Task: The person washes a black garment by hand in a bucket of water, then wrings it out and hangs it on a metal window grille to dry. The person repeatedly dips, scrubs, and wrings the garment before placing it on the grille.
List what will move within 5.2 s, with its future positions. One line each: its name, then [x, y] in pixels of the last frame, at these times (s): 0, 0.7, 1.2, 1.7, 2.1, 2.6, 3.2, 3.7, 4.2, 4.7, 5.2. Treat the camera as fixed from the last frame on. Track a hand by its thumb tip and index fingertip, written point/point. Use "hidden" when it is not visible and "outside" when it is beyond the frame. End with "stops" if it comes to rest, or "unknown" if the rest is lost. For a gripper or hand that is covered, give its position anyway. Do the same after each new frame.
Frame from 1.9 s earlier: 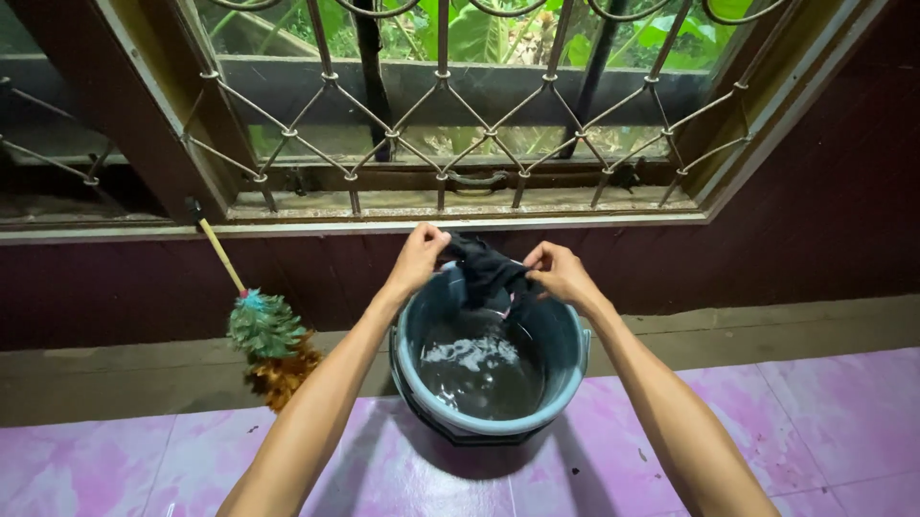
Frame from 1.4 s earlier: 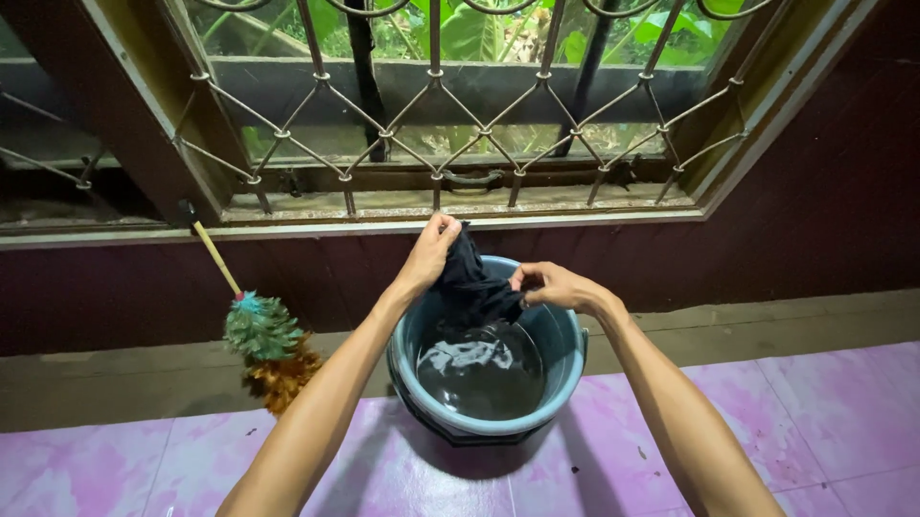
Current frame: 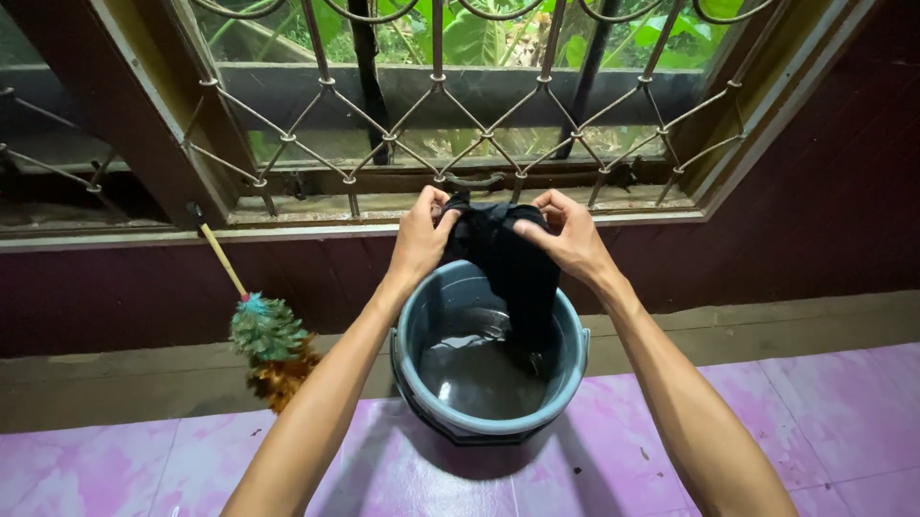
black cloth: [510, 261] [498, 255] [475, 248] [469, 234] [447, 229] [503, 177] [546, 8] outside outside outside outside
left hand: [459, 213]/[449, 205] [503, 216]/[489, 217] [428, 156]/[440, 161] [373, 164]/[381, 178] [336, 155]/[352, 148] [384, 146]/[371, 138] outside outside outside outside outside
right hand: [516, 227]/[525, 213] [538, 181]/[532, 191] [510, 292]/[511, 270] [541, 240]/[541, 241] [553, 273]/[551, 254] [655, 164]/[660, 144] outside outside outside outside outside

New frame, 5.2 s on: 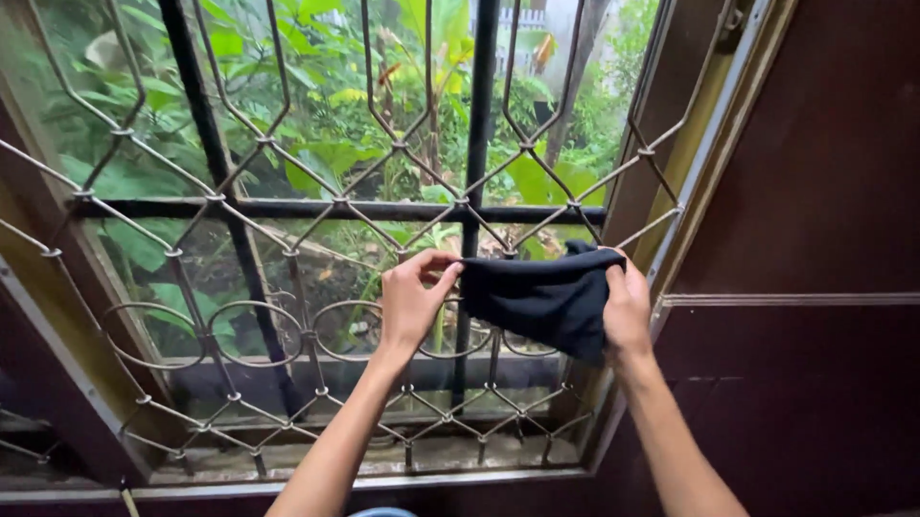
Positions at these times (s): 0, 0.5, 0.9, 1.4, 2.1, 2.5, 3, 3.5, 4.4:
black cloth: [543, 297] [560, 268] [526, 247] [509, 253] [471, 238] [501, 229] [497, 189] [498, 105] [490, 268]
left hand: [460, 266]/[461, 257] [473, 267]/[476, 243] [492, 256]/[489, 230] [443, 242]/[446, 242] [473, 261]/[428, 233] [489, 267]/[459, 239] [498, 217]/[460, 195] [498, 133]/[483, 113] [493, 307]/[486, 284]
right hand: [609, 257]/[588, 255] [595, 258]/[595, 231] [546, 234]/[544, 208] [569, 255]/[579, 220] [527, 261]/[547, 244] [518, 252]/[565, 232] [511, 207]/[567, 176] [517, 139]/[558, 114] [523, 304]/[543, 272]

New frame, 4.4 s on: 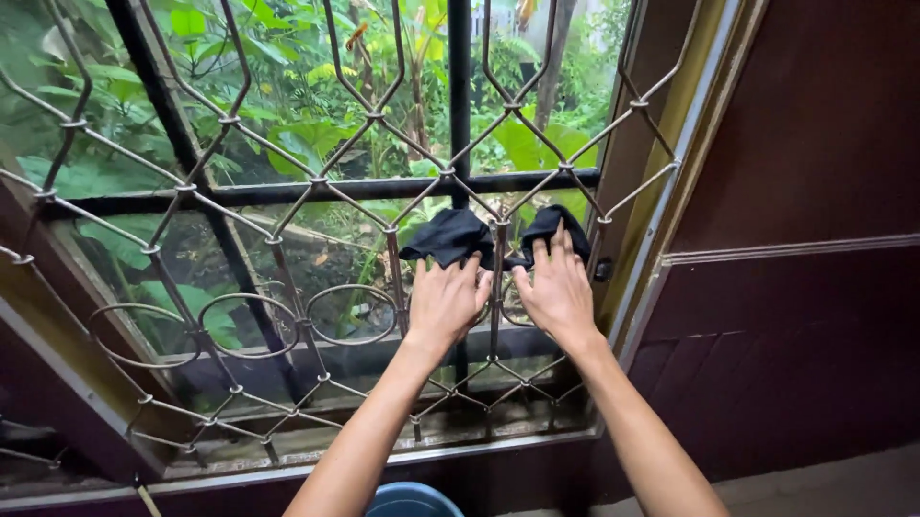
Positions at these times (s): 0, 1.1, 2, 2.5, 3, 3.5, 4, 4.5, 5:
black cloth: [482, 240] [473, 87] [489, 132] [479, 249] [468, 194] [464, 118] [482, 248] [494, 219] [484, 142]
left hand: [487, 279]/[478, 257] [446, 113]/[439, 106] [484, 151]/[464, 121] [491, 287]/[474, 261] [437, 211]/[421, 207] [452, 150]/[427, 155] [492, 280]/[465, 275] [486, 263]/[477, 236] [451, 181]/[438, 170]
right hand: [518, 274]/[536, 241] [490, 105]/[518, 60] [522, 171]/[552, 129] [532, 273]/[546, 241] [507, 225]/[515, 192] [498, 133]/[519, 120] [512, 264]/[516, 260] [521, 258]/[516, 236] [519, 156]/[542, 125]

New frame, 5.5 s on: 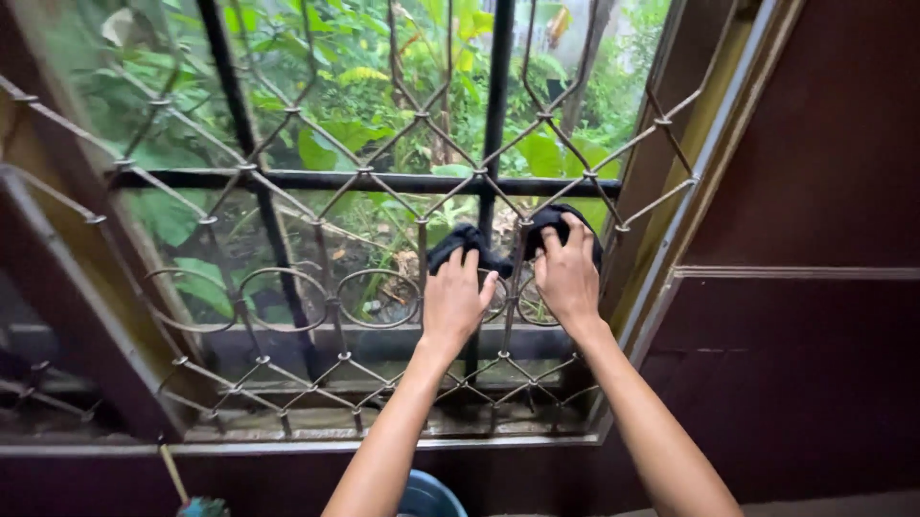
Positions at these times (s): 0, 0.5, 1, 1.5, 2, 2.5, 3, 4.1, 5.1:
black cloth: [500, 256] [517, 264] [502, 181] [418, 288] [398, 281] [344, 314] [336, 335] [352, 301] [368, 318]
left hand: [493, 276]/[476, 254] [423, 273]/[438, 253] [392, 258]/[398, 243] [427, 289]/[434, 281] [328, 251]/[323, 224] [354, 256]/[352, 246] [317, 279]/[318, 269] [270, 260]/[274, 252] [218, 272]/[229, 271]
right hand: [541, 256]/[544, 233] [505, 258]/[556, 228] [462, 202]/[531, 140] [417, 164]/[472, 112] [509, 240]/[514, 231] [393, 295]/[414, 280] [425, 334]/[428, 323] [475, 273]/[503, 240] [539, 276]/[533, 283]

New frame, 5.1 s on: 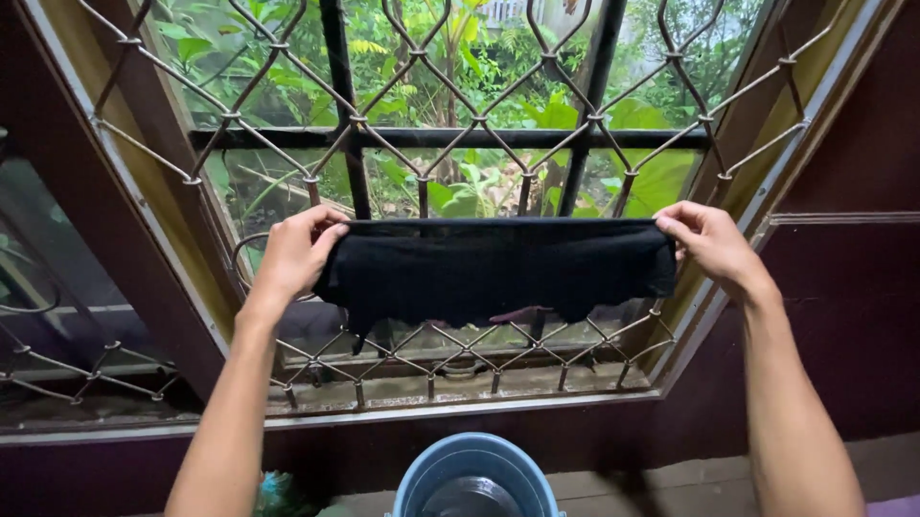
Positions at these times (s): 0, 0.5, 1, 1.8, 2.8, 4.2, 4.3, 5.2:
black cloth: [492, 270] [487, 285] [478, 307] [505, 368] [490, 341] [458, 315] [451, 312] [437, 321]
left hand: [344, 228]/[351, 227] [310, 213]/[312, 222] [313, 217]/[305, 233] [453, 260]/[452, 252] [497, 293]/[488, 270] [450, 228]/[454, 220] [432, 218]/[437, 210] [361, 213]/[366, 206]
right hand: [658, 222]/[650, 229] [670, 240]/[658, 238] [686, 266]/[653, 267] [560, 282]/[550, 272] [499, 264]/[510, 276] [481, 357]/[465, 335] [485, 368]/[476, 349] [519, 320]/[521, 327]

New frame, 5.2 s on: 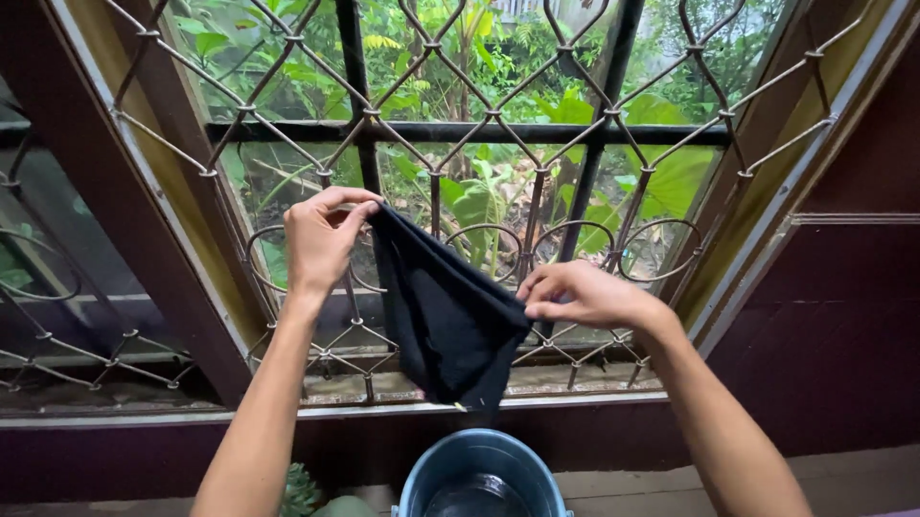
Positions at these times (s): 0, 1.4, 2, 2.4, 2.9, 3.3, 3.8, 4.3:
black cloth: [446, 313] [450, 301] [457, 312] [447, 298] [464, 307] [461, 317] [437, 306] [451, 298]
left hand: [372, 205]/[378, 197] [374, 232]/[377, 225] [386, 239]/[387, 231] [371, 235]/[375, 229] [384, 251]/[389, 244] [381, 248]/[386, 244] [347, 245]/[352, 239] [342, 232]/[345, 224]
right hand: [528, 313]/[530, 321] [535, 277]/[526, 273] [513, 292]/[532, 273] [542, 282]/[541, 275] [571, 259]/[569, 256] [549, 276]/[555, 263] [550, 283]/[540, 275] [562, 276]/[580, 254]

